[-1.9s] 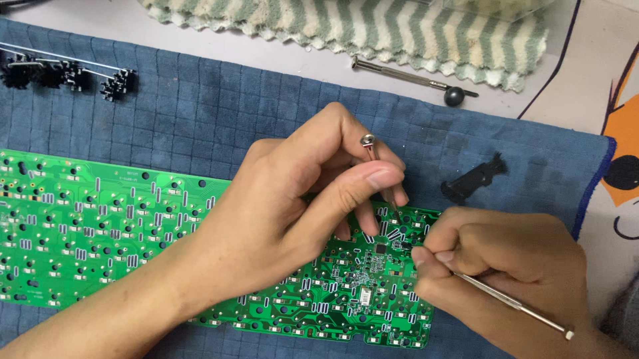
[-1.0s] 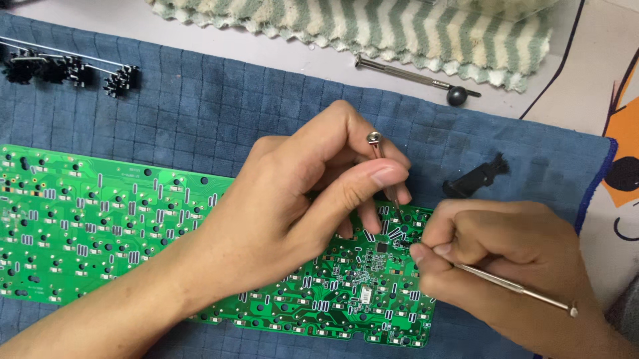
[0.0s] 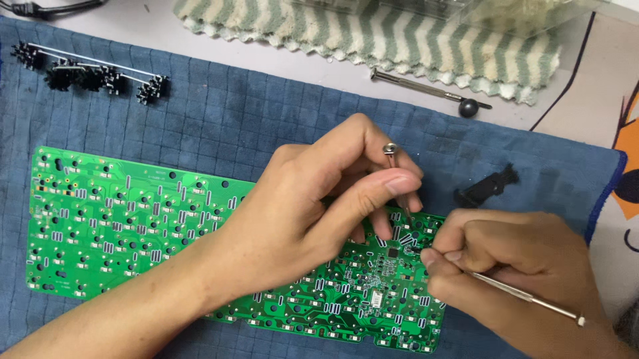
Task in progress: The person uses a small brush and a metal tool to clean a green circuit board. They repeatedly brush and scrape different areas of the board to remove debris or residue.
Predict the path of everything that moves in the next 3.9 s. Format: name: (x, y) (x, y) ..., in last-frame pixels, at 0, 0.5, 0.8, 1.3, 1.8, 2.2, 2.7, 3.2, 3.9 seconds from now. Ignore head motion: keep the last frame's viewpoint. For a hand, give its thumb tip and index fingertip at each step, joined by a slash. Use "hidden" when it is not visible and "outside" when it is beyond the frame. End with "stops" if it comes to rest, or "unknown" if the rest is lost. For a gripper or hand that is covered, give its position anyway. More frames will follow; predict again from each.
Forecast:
small metal precision screwdriver: (399, 183) (400, 182) (401, 183) (400, 182) (395, 184) (396, 184) (397, 182) (395, 181) (388, 149)
small metal precision screwdriver: (504, 288) (500, 293) (500, 292) (503, 292) (488, 299) (490, 294) (491, 290) (491, 293) (508, 260)
left hand: (403, 182)/(390, 188) (408, 184)/(394, 189) (409, 184)/(394, 189) (407, 183)/(391, 188) (401, 187)/(390, 189) (403, 186)/(389, 191) (405, 183)/(392, 189) (400, 183)/(391, 190) (381, 132)/(383, 140)
right hand: (424, 267)/(500, 277) (421, 268)/(498, 282) (422, 265)/(501, 277) (422, 264)/(497, 280) (415, 271)/(491, 282) (412, 264)/(487, 280) (418, 265)/(495, 278) (415, 270)/(485, 282) (451, 261)/(465, 240)

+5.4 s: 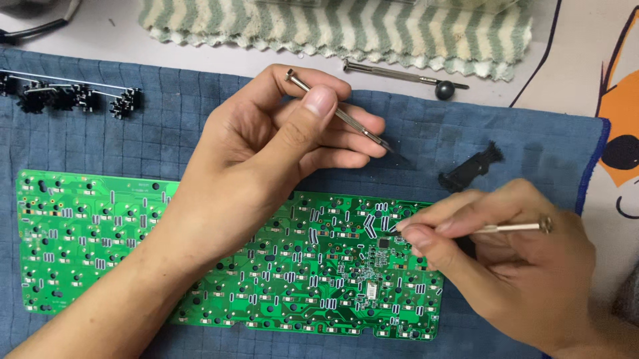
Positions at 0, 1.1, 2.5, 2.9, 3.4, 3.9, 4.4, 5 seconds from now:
small metal precision screwdriver: (347, 119) (344, 119) (297, 89) (297, 89) (300, 88) (303, 88) (307, 87) (309, 85)
small metal precision screwdriver: (473, 230) (470, 250) (413, 190) (410, 193) (412, 194) (410, 193) (405, 194) (412, 196)
left hand: (324, 102)/(347, 99) (322, 103)/(346, 98) (267, 68)/(296, 49) (273, 73)/(299, 51) (276, 72)/(300, 53) (277, 72)/(300, 52) (284, 70)/(303, 55) (284, 69)/(304, 54)
right hand: (417, 236)/(449, 231) (405, 248)/(446, 248) (384, 218)/(375, 196) (377, 226)/(377, 205) (382, 219)/(385, 203) (378, 221)/(378, 205) (377, 219)/(383, 207) (384, 217)/(383, 210)

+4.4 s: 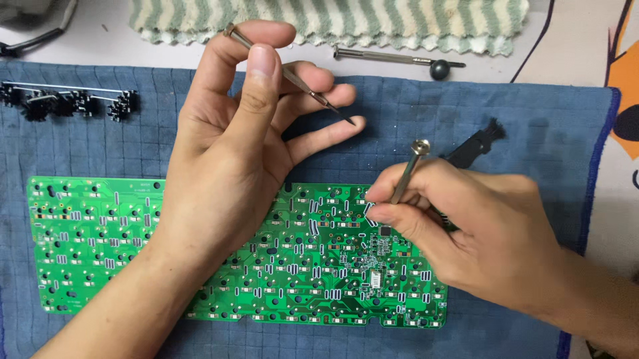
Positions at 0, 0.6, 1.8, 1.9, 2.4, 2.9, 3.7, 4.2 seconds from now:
small metal precision screwdriver: (292, 78) (293, 76) (287, 77) (288, 77) (279, 90) (282, 89) (291, 89) (284, 91)
small metal precision screwdriver: (403, 182) (411, 183) (449, 178) (479, 175) (459, 242) (456, 247) (462, 244) (468, 249)
left hand: (265, 62)/(286, 46) (266, 61)/(287, 45) (260, 62)/(287, 44) (260, 62)/(291, 41) (250, 73)/(287, 46) (256, 71)/(291, 48) (262, 67)/(299, 47) (258, 70)/(294, 52)
right hand: (376, 209)/(381, 196) (383, 207)/(381, 199) (402, 203)/(411, 185) (413, 199)/(434, 186) (408, 229)/(431, 230) (402, 230)/(425, 232) (397, 229)/(422, 233) (400, 222)/(422, 231)

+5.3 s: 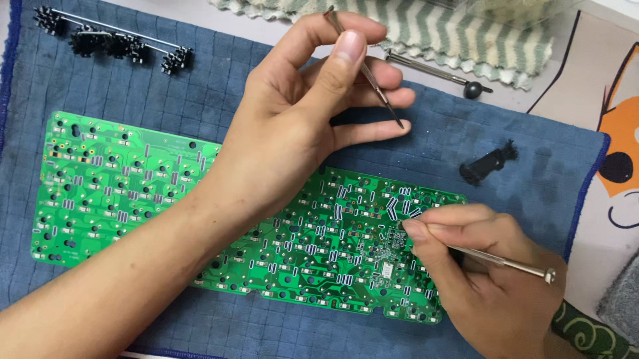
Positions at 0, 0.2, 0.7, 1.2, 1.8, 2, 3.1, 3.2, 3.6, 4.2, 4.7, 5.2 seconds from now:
small metal precision screwdriver: (366, 72) (364, 72) (365, 73) (362, 73) (376, 71) (385, 72) stops
small metal precision screwdriver: (479, 254) (477, 257) (479, 256) (478, 260) (522, 281) (469, 300) (412, 299) (412, 299) (416, 300) (412, 302) (419, 304) (512, 286)
left hand: (355, 46)/(380, 38) (351, 46)/(376, 40) (354, 49)/(376, 43) (347, 48)/(376, 39) (366, 44)/(384, 41) (377, 50)/(392, 48) stops
right hand: (413, 227)/(438, 236) (409, 226)/(433, 235) (409, 225)/(431, 238) (409, 230)/(427, 240) (447, 247)/(479, 252) (427, 284)/(463, 274) (408, 247)/(420, 308) (408, 246)/(422, 308) (406, 248)/(427, 312) (406, 250)/(419, 309) (411, 250)/(428, 309) (454, 271)/(483, 271)

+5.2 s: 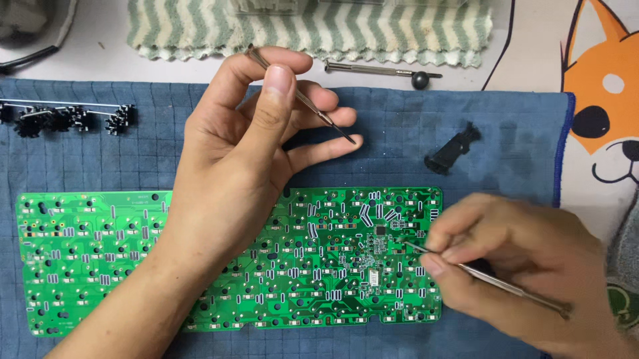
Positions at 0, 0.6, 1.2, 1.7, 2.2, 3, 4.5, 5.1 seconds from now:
small metal precision screwdriver: (303, 97) (307, 93) (302, 94) (297, 94) (286, 100) (305, 145) (301, 156) (303, 156)
small metal precision screwdriver: (486, 278) (467, 252) (468, 243) (522, 294) (599, 328) (441, 261) (387, 276) (389, 278)
left hand: (283, 82)/(304, 74) (289, 79)/(309, 68) (282, 78)/(306, 70) (274, 75)/(305, 66) (254, 75)/(295, 61) (313, 145)/(321, 134) (309, 162)/(320, 147) (311, 162)/(321, 147)
right hand: (430, 271)/(455, 269) (408, 244)/(474, 259) (414, 244)/(470, 263) (484, 300)/(482, 302) (512, 289)/(555, 306) (379, 242)/(425, 257) (358, 236)/(396, 275) (363, 238)/(394, 278)

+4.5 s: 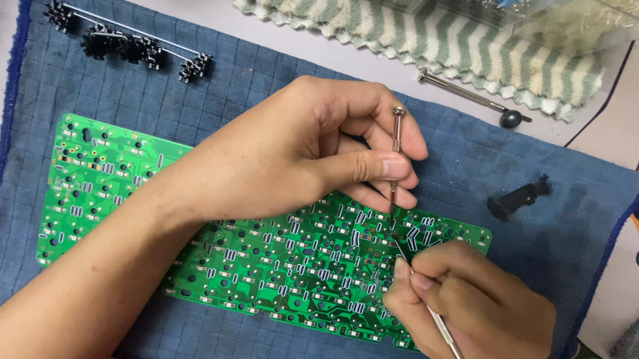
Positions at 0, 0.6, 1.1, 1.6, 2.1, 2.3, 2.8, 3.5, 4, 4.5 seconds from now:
small metal precision screwdriver: (395, 168) (399, 168) (403, 170) (408, 169) (410, 168) (412, 168) (409, 169) (400, 175) stops
small metal precision screwdriver: (431, 307) (430, 308) (425, 297) (426, 301) (426, 298) (429, 295) (432, 301) (416, 300) stops
left hand: (406, 177)/(417, 163) (407, 177)/(419, 164) (413, 172)/(425, 165) (418, 172)/(426, 163) (420, 169)/(428, 164) (421, 170)/(427, 167) (419, 174)/(427, 166) (412, 185)/(420, 176) stops
right hand: (407, 257)/(442, 309) (408, 260)/(436, 311) (413, 254)/(444, 314) (414, 251)/(443, 310) (412, 251)/(445, 309) (428, 253)/(458, 318) (414, 254)/(444, 313) (410, 249)/(430, 304) (407, 251)/(431, 302) (399, 252)/(428, 300)

